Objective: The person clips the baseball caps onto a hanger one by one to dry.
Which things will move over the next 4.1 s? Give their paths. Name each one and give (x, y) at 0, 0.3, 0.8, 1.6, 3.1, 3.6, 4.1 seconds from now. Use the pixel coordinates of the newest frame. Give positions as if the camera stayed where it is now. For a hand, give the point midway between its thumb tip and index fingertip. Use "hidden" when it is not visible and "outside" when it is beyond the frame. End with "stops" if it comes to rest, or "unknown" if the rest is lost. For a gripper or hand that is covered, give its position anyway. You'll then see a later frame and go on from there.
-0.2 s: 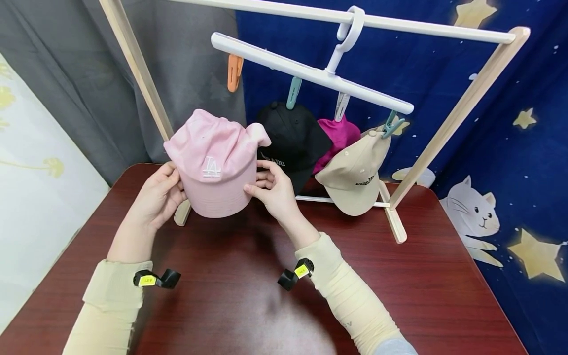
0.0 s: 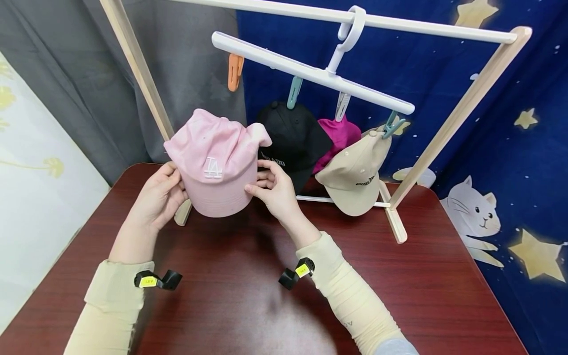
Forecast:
right hand: (244, 175) (244, 174) (248, 168) (251, 134) (242, 78) (231, 73) (232, 69)

